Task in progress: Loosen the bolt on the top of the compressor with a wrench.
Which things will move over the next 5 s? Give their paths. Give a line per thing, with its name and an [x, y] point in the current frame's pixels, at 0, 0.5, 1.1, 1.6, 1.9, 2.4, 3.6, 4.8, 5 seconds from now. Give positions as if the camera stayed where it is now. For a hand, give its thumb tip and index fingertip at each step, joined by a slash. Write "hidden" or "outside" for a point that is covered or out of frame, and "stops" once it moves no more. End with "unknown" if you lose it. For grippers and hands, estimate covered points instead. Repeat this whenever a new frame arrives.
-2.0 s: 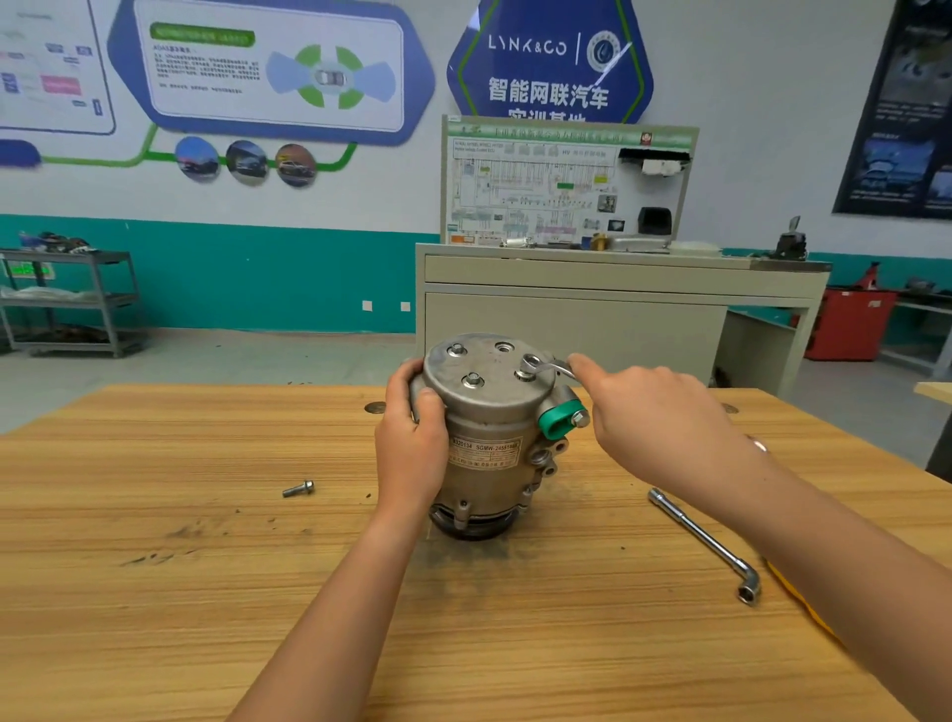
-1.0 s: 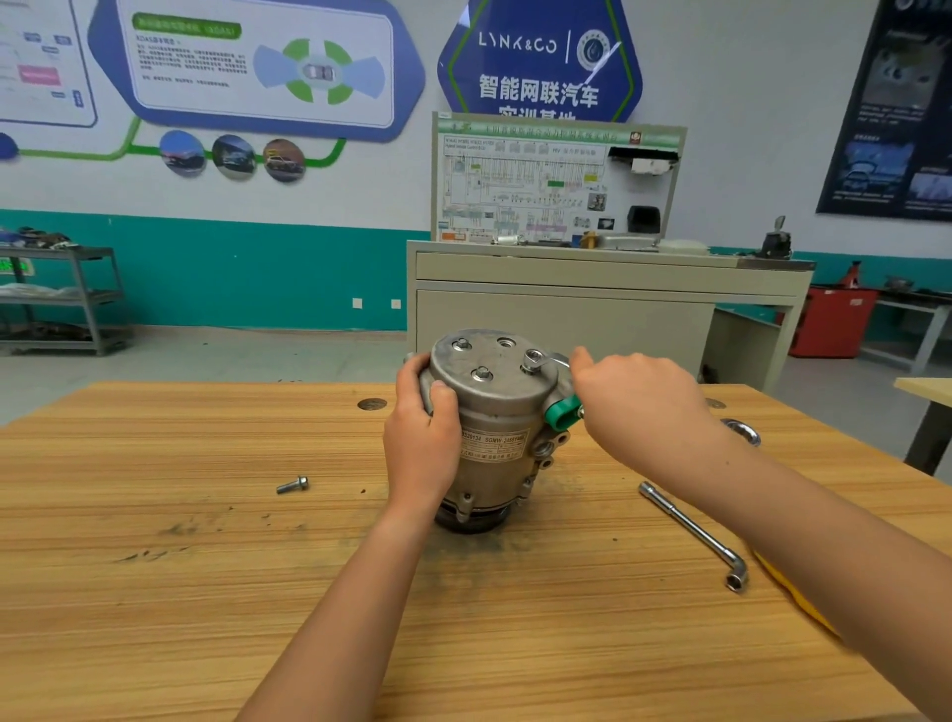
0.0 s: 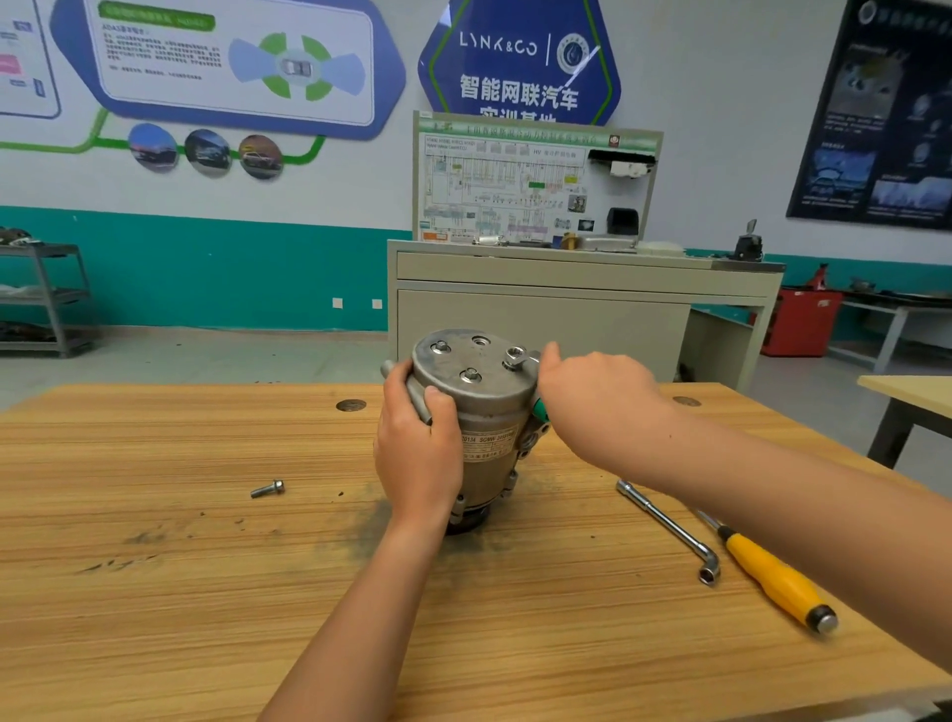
silver offset ring wrench: [598, 387] [595, 374] [606, 365] [550, 253] [637, 383] [610, 389] [394, 337] [406, 352] [496, 400]
metal compressor with green cap: [474, 433] [466, 434] [463, 434] [460, 430] [464, 432] [470, 432] [451, 434] [459, 433] [445, 432]
short silver bolt: [513, 360] [504, 360] [508, 370] [502, 369] [502, 369] [513, 366] [497, 367] [500, 368] [461, 357]
left hand: [430, 389]/[412, 353] [417, 392]/[399, 354] [404, 376]/[412, 348] [393, 365]/[409, 345] [399, 371]/[413, 349] [409, 373]/[419, 348] [385, 382]/[408, 367] [387, 397]/[404, 397] [372, 374]/[392, 362]
right hand: [575, 384]/[549, 323] [564, 364]/[536, 326] [581, 364]/[589, 354] [533, 248]/[537, 251] [583, 362]/[550, 314] [570, 375]/[545, 332] [279, 336]/[308, 285] [241, 338]/[280, 341] [499, 446]/[468, 457]

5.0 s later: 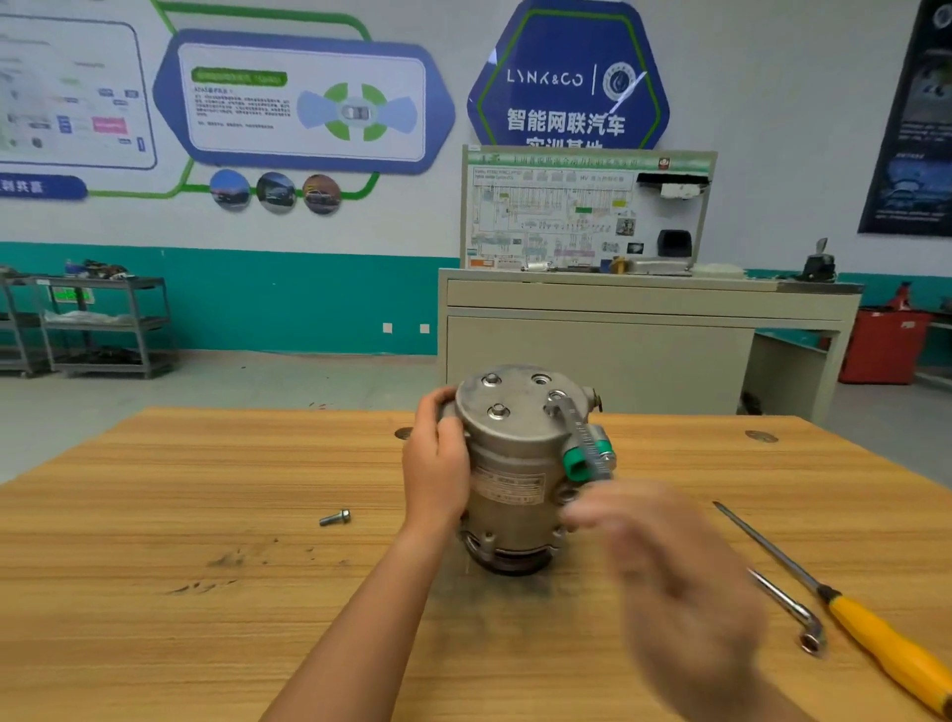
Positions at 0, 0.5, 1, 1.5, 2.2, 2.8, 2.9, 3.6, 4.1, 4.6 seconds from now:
silver offset ring wrench: [589, 451] [606, 358] [536, 447] [601, 356] [685, 434] [463, 376] [455, 408] [677, 439] [708, 417] [655, 452]
metal compressor with green cap: [515, 470] [527, 470] [530, 464] [526, 470] [520, 469] [521, 471] [524, 466] [533, 477] [543, 477] [542, 473]
short silver bolt: [553, 406] [574, 408] [591, 415] [567, 409] [573, 410] [563, 407] [560, 408] [578, 415] [409, 486] [298, 532]
left hand: [442, 410]/[462, 398] [465, 400]/[481, 380] [458, 402]/[464, 374] [461, 401]/[479, 383] [452, 397]/[466, 379] [446, 384]/[469, 384] [457, 382]/[483, 418] [549, 402]/[540, 338] [570, 364]/[565, 339] [300, 532]/[297, 522]
right hand: [599, 503]/[558, 507] [598, 302]/[642, 297] [427, 515]/[443, 461] [604, 306]/[656, 293] [734, 421]/[754, 406] [400, 367]/[394, 380] [374, 410]/[384, 420] [717, 442]/[686, 435] [750, 434]/[726, 419] [688, 464]/[668, 453]

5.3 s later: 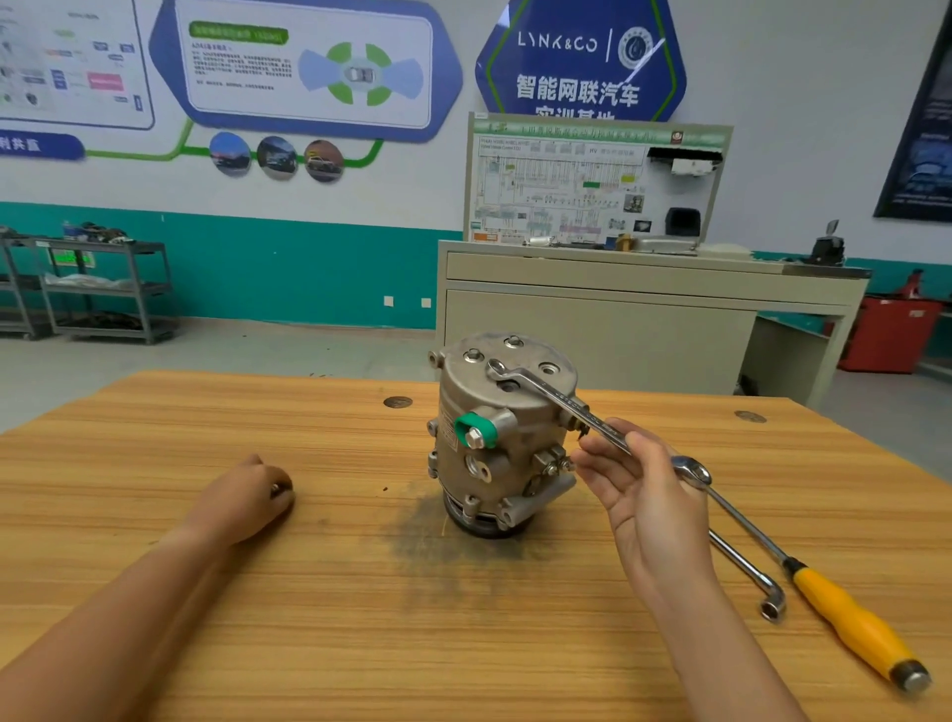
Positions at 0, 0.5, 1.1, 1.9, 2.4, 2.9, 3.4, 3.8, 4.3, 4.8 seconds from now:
silver offset ring wrench: [592, 421] [583, 416] [630, 405] [640, 417] [630, 411] [586, 340] [627, 354] [646, 419] [589, 349] [607, 299]
short silver bolt: [473, 354] [473, 354] [473, 354] [527, 384] [517, 384] [522, 381] [518, 385] [532, 383] [517, 384] [511, 384]
left hand: [294, 488]/[291, 483] [454, 327]/[467, 328] [506, 411]/[451, 356] [520, 423]/[450, 351] [513, 423]/[442, 357] [500, 413]/[462, 343] [515, 424]/[446, 362] [528, 419]/[457, 360] [501, 423]/[453, 354] [503, 425]/[445, 356]
right hand: [622, 432]/[605, 423] [621, 428]/[601, 422] [665, 409]/[638, 402] [670, 412]/[708, 383] [586, 392]/[655, 443] [596, 337]/[596, 321] [610, 358]/[578, 306] [632, 409]/[578, 344] [624, 355]/[604, 342] [593, 303]/[593, 287]

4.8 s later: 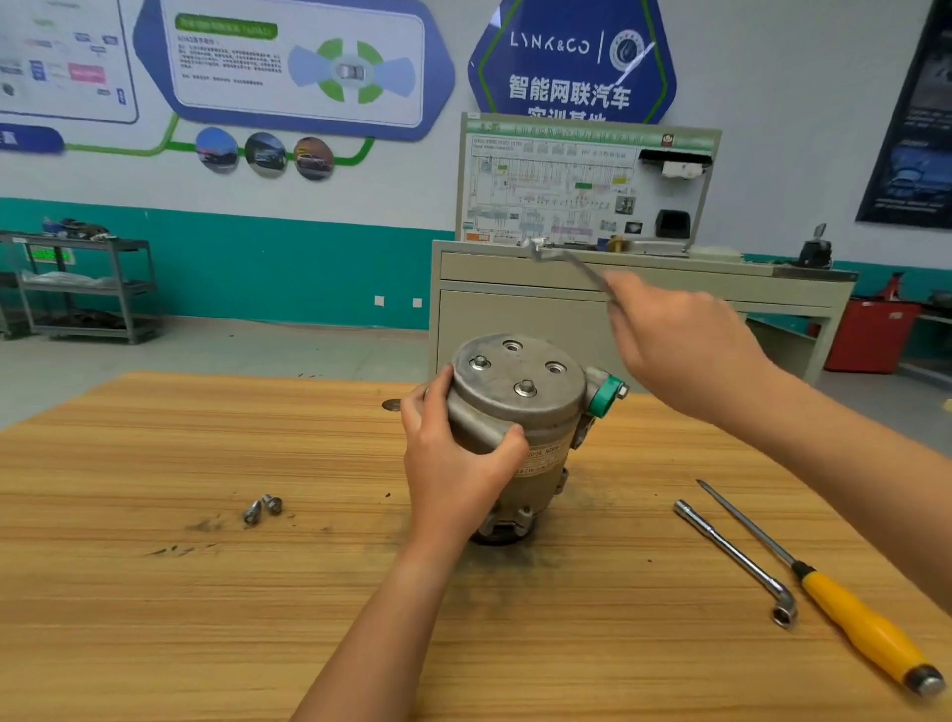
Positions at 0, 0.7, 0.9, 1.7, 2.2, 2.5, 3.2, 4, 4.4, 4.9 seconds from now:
silver offset ring wrench: [625, 301] [646, 434] [636, 439] [593, 344] [661, 323] [668, 420] [661, 422] [603, 291] [668, 417] [653, 427]
metal compressor with green cap: [510, 441] [521, 443] [519, 443] [525, 441] [525, 440] [530, 442] [527, 443] [519, 440] [525, 442] [527, 442]
short silver bolt: [525, 387] [543, 386] [535, 386] [541, 387] [546, 386] [546, 386] [548, 387] [539, 387] stops
left hand: [519, 430]/[457, 359] [534, 425]/[466, 362] [534, 426]/[457, 364] [531, 429]/[472, 353] [535, 429]/[470, 352] [543, 428]/[476, 353] [546, 427]/[472, 355] [523, 423]/[466, 353] [540, 429]/[468, 357] [546, 428]/[474, 357]
right hand: [611, 305]/[610, 288] [643, 427]/[606, 360] [624, 434]/[595, 361] [601, 344]/[596, 320] [656, 325]/[648, 301] [656, 398]/[606, 345] [633, 415]/[587, 342] [576, 286]/[587, 289] [631, 395]/[576, 337] [605, 400]/[557, 345]

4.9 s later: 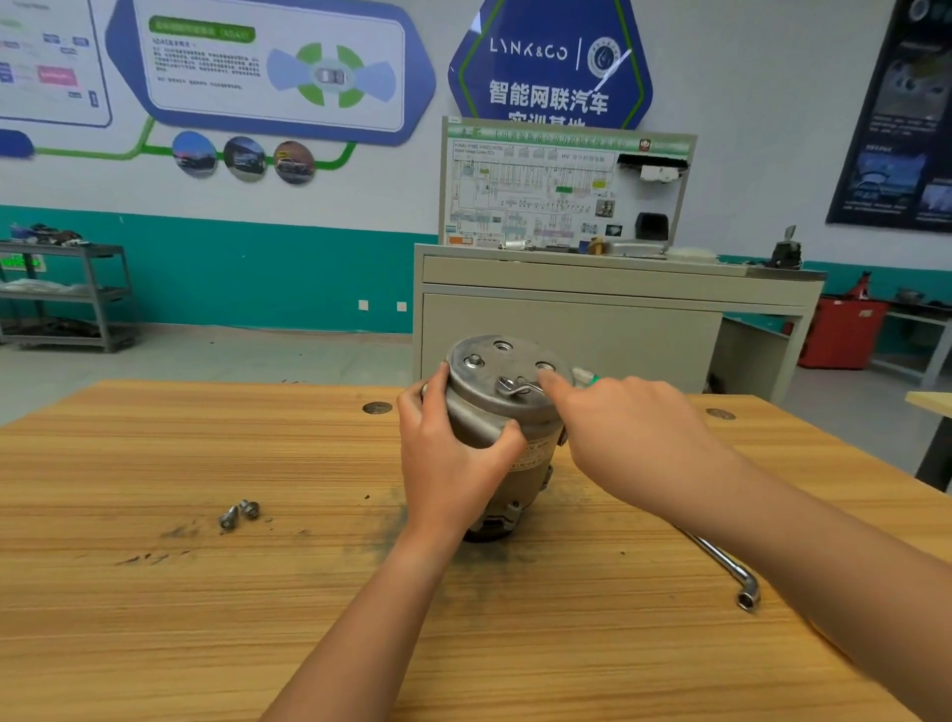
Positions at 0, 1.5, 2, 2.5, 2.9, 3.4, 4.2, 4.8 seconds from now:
silver offset ring wrench: [617, 421] [446, 319] [541, 443] [610, 370] [515, 334] [452, 432] [546, 407] [603, 391]
metal compressor with green cap: [498, 439] [491, 443] [483, 438] [493, 438] [501, 437] [476, 433] [494, 441] [486, 438]
short silver bolt: [509, 387] hidden [480, 383] [507, 383] [516, 385] [484, 383] stops
left hand: [515, 425]/[446, 357] [511, 409]/[461, 368] [480, 427]/[427, 360] [496, 425]/[438, 356] [511, 423]/[450, 354] [469, 406]/[393, 371] [512, 417]/[463, 364] [468, 422]/[434, 352]
right hand: [571, 396]/[526, 344] [423, 305]/[423, 296] [631, 479]/[630, 448] [714, 351]/[712, 348] [473, 275]/[505, 285] [352, 486]/[339, 457] [388, 283]/[395, 284] [682, 378]/[669, 372]

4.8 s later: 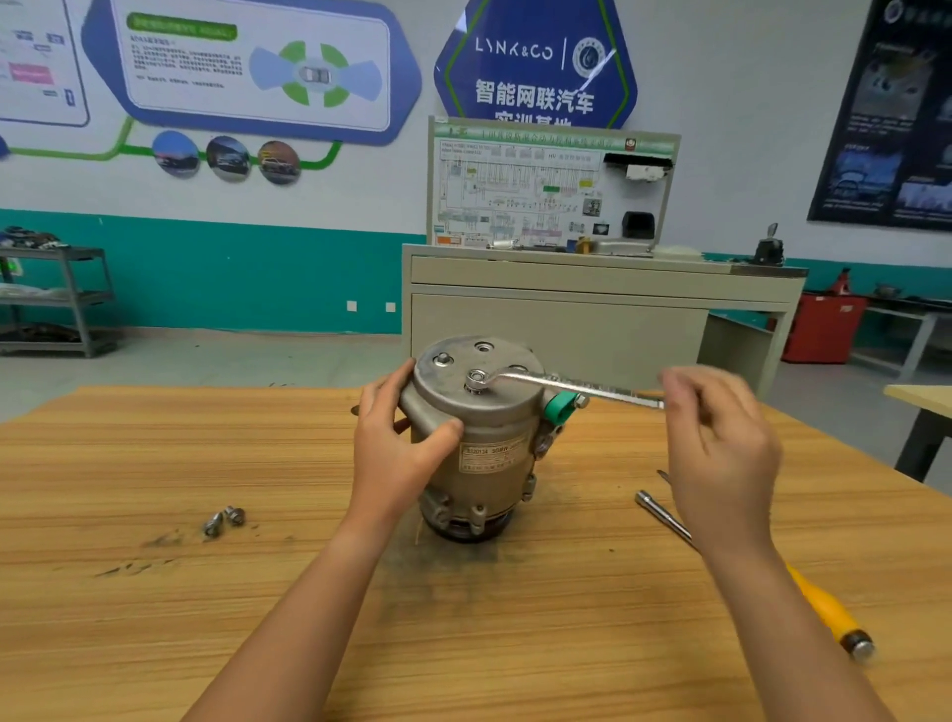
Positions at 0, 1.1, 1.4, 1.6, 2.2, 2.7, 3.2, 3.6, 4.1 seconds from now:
silver offset ring wrench: [588, 390] [582, 357] [490, 335] [390, 356] [551, 335] [398, 396] [599, 353] [438, 328] [599, 389]
metal compressor with green cap: [473, 439] [477, 442] [485, 440] [482, 439] [477, 441] [478, 436] [493, 440] [488, 439] [477, 440]
short silver bolt: [476, 384] [485, 384] [500, 382] [495, 385] [486, 385] [493, 385] [511, 381] [510, 375] [483, 384]
left hand: [454, 423]/[419, 353] [474, 420]/[420, 359] [493, 419]/[442, 351] [471, 420]/[433, 381] [474, 419]/[423, 356] [483, 423]/[441, 377] [500, 419]/[438, 352] [495, 413]/[452, 364] [470, 424]/[420, 356]
right hand: [665, 376]/[653, 370] [657, 334]/[658, 316] [411, 282]/[441, 260] [234, 374]/[248, 314] [587, 298]/[612, 281] [203, 416]/[264, 409] [658, 327]/[670, 312] [357, 305]/[368, 271] [684, 382]/[675, 372]

